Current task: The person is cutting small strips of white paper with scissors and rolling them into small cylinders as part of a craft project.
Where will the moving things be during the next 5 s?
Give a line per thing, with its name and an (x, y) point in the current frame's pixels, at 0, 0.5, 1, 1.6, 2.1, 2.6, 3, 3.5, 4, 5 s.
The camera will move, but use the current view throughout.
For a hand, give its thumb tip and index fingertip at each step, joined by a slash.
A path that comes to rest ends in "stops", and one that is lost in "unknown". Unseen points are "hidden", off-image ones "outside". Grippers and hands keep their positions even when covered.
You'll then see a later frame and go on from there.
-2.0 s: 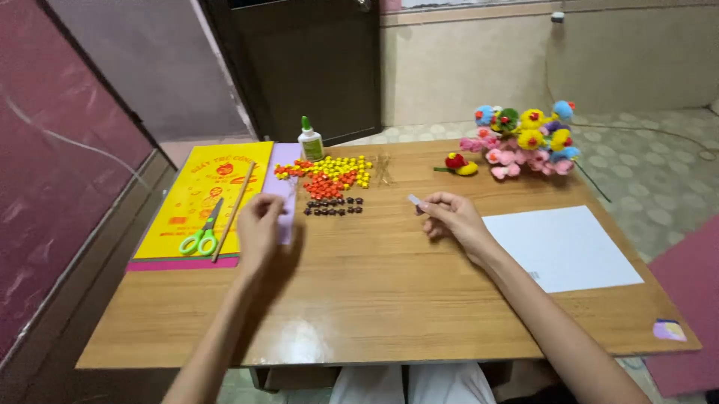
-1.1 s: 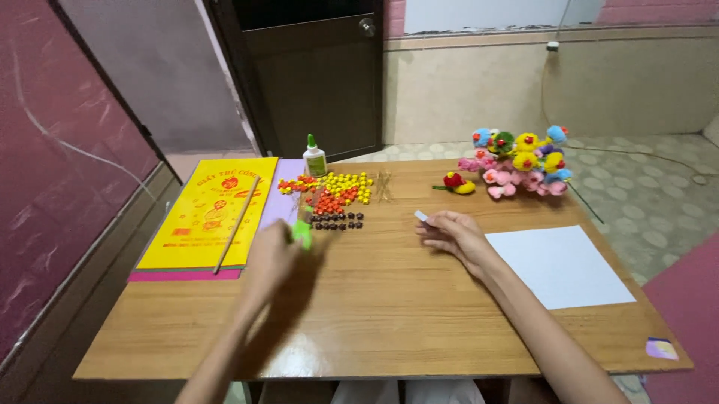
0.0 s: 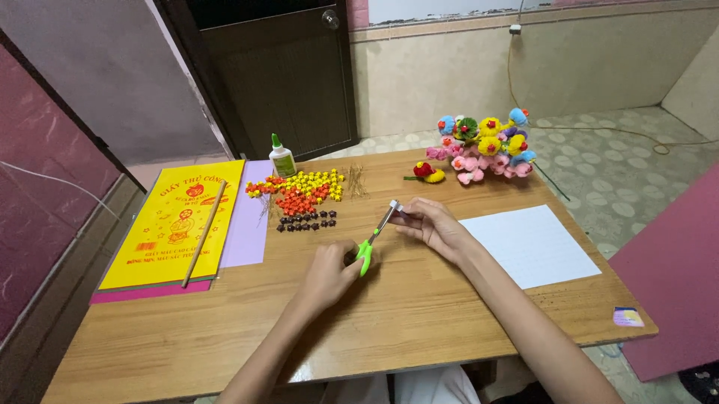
green-handled scissors: (370, 242) (370, 242) (307, 240) (167, 244) (163, 250) stops
small dark folded paper star: (399, 209) (400, 209) (400, 210) (402, 207) (407, 203) (404, 208) (399, 208) (386, 222) stops
left hand: (365, 262)/(357, 265) (363, 261)/(357, 264) (312, 256)/(311, 249) (144, 255)/(144, 249) (433, 288)/(425, 255) (484, 333)/(490, 339) (369, 207)/(372, 209) (389, 220)/(389, 225) (390, 222)/(390, 221) (375, 220)/(378, 221)
right hand: (405, 208)/(404, 210) (406, 209)/(405, 211) (403, 208)/(400, 210) (405, 205)/(399, 207) (410, 203)/(407, 204) (405, 203)/(403, 208) (402, 207)/(400, 210) (391, 218)/(390, 218) (392, 218)/(386, 212) (386, 222)/(386, 218)

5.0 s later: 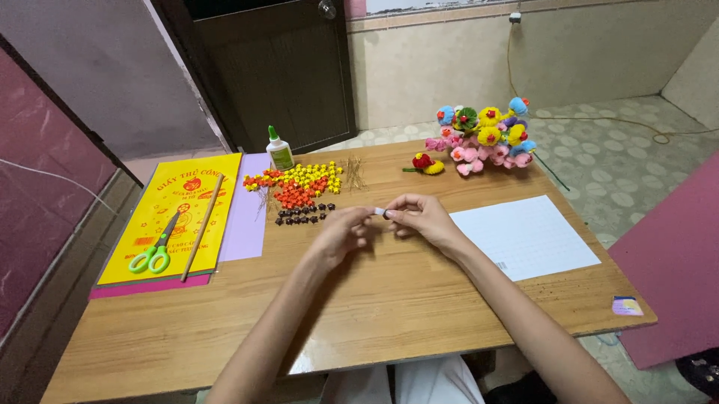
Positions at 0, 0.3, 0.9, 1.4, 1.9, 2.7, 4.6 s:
green-handled scissors: (160, 246) (160, 246) (162, 247) (279, 231) (373, 236) (373, 234) (188, 244)
small dark folded paper star: (383, 212) (392, 212) (397, 208) (403, 205) (399, 201) (400, 205) (411, 197)
left hand: (374, 213)/(378, 214) (270, 215)/(274, 216) (154, 266)/(131, 269) (274, 247)/(272, 247) (370, 255)/(354, 259) (366, 254)/(357, 255) (497, 390)/(514, 397)
right hand: (386, 214)/(385, 210) (395, 210)/(391, 209) (398, 202)/(395, 213) (405, 202)/(403, 205) (404, 199)/(402, 201) (402, 201)/(402, 201) (412, 195)/(412, 193)

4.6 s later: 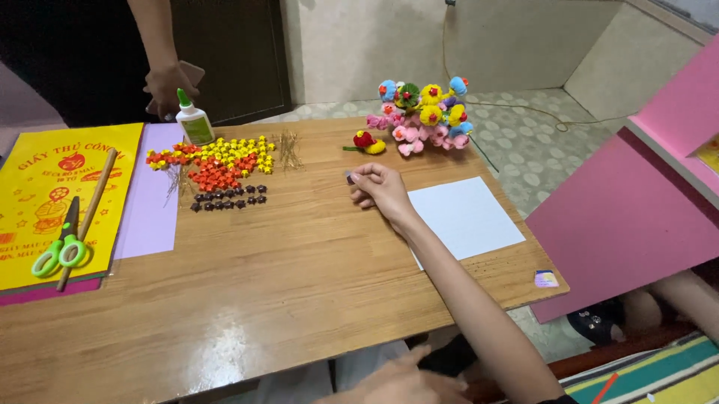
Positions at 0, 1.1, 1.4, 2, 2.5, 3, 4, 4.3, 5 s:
small dark folded paper star: (351, 178) (333, 193) (332, 190) (339, 188) (335, 184) (335, 183) (335, 188) stops
left hand: (436, 370)/(451, 374) (331, 191)/(333, 192) (333, 188)/(334, 195) (333, 191)/(336, 187) (329, 186)/(336, 188) (329, 182)/(334, 182) (329, 189)/(336, 185) stops
right hand: (352, 176)/(352, 174) (333, 191)/(333, 186) (335, 189)/(333, 179) (335, 198)/(335, 179) (333, 197)/(335, 174) (334, 195)/(335, 173) (340, 197)/(332, 179) (338, 199)/(332, 180) (332, 199)/(329, 176)

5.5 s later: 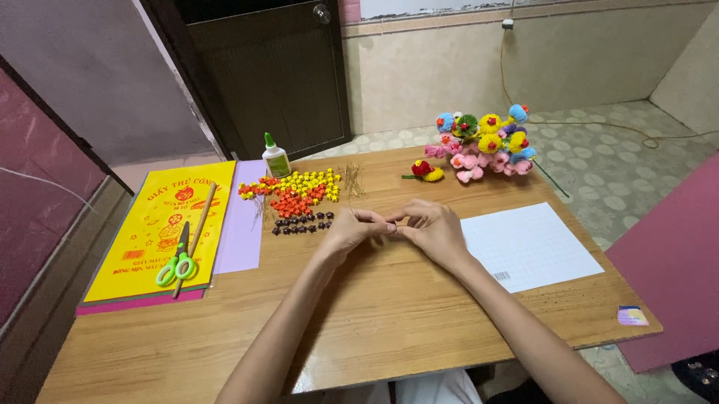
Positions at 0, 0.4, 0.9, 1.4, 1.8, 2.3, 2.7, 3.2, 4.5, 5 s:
small dark folded paper star: (393, 226) (400, 212) stops
left hand: (392, 232)/(393, 226) (395, 215)/(394, 205) (395, 215)/(395, 214) (394, 215)/(393, 217) (394, 216)/(393, 217) (397, 215)/(395, 214) (394, 217)/(394, 218) (393, 216)/(391, 218) (394, 215)/(391, 215) (395, 211)/(392, 210)
right hand: (392, 232)/(387, 218) (395, 224)/(399, 206) (395, 222)/(399, 208) (394, 221)/(398, 207) (398, 216)/(398, 207) (399, 216)/(400, 206) (399, 219)/(400, 210) (397, 217)/(396, 207) (398, 217)/(395, 203) (402, 214)/(398, 204)

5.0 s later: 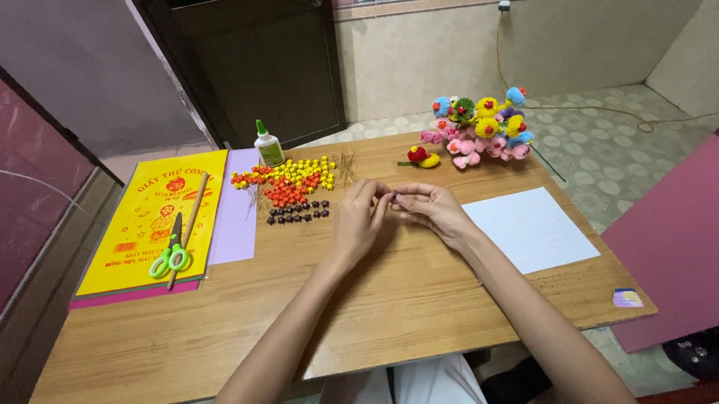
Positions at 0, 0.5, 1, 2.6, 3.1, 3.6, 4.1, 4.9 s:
small dark folded paper star: (393, 198) (394, 203) (394, 200) hidden hidden (269, 234) stops
right hand: (398, 199)/(395, 190) (396, 204)/(394, 194) (401, 198)/(396, 192) (290, 237)/(287, 226) (269, 238)/(268, 224) (282, 240)/(277, 225) (476, 213)/(487, 193) (561, 214)/(572, 203)

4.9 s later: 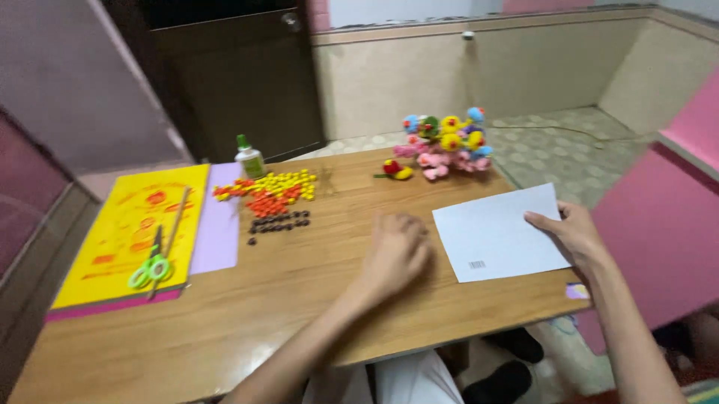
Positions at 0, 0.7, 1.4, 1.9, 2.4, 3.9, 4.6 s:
green-handled scissors: (154, 261) (155, 259) (276, 221) (317, 229) (321, 240) (328, 245) (328, 244)
white paper sheet with barcode: (502, 233) (372, 237) (405, 228) (416, 227) stops
left hand: (425, 245)/(424, 237) (161, 271)/(138, 275) (272, 237)/(262, 235) (316, 250)/(308, 254) (317, 258)/(304, 262) (321, 262)/(310, 266) (320, 264)/(309, 266)
right hand: (520, 219)/(530, 209) (384, 207)/(389, 199) (413, 198)/(417, 194) (426, 196)/(430, 192) (429, 195)/(431, 189) (426, 198)/(429, 194) (426, 198)/(428, 194)

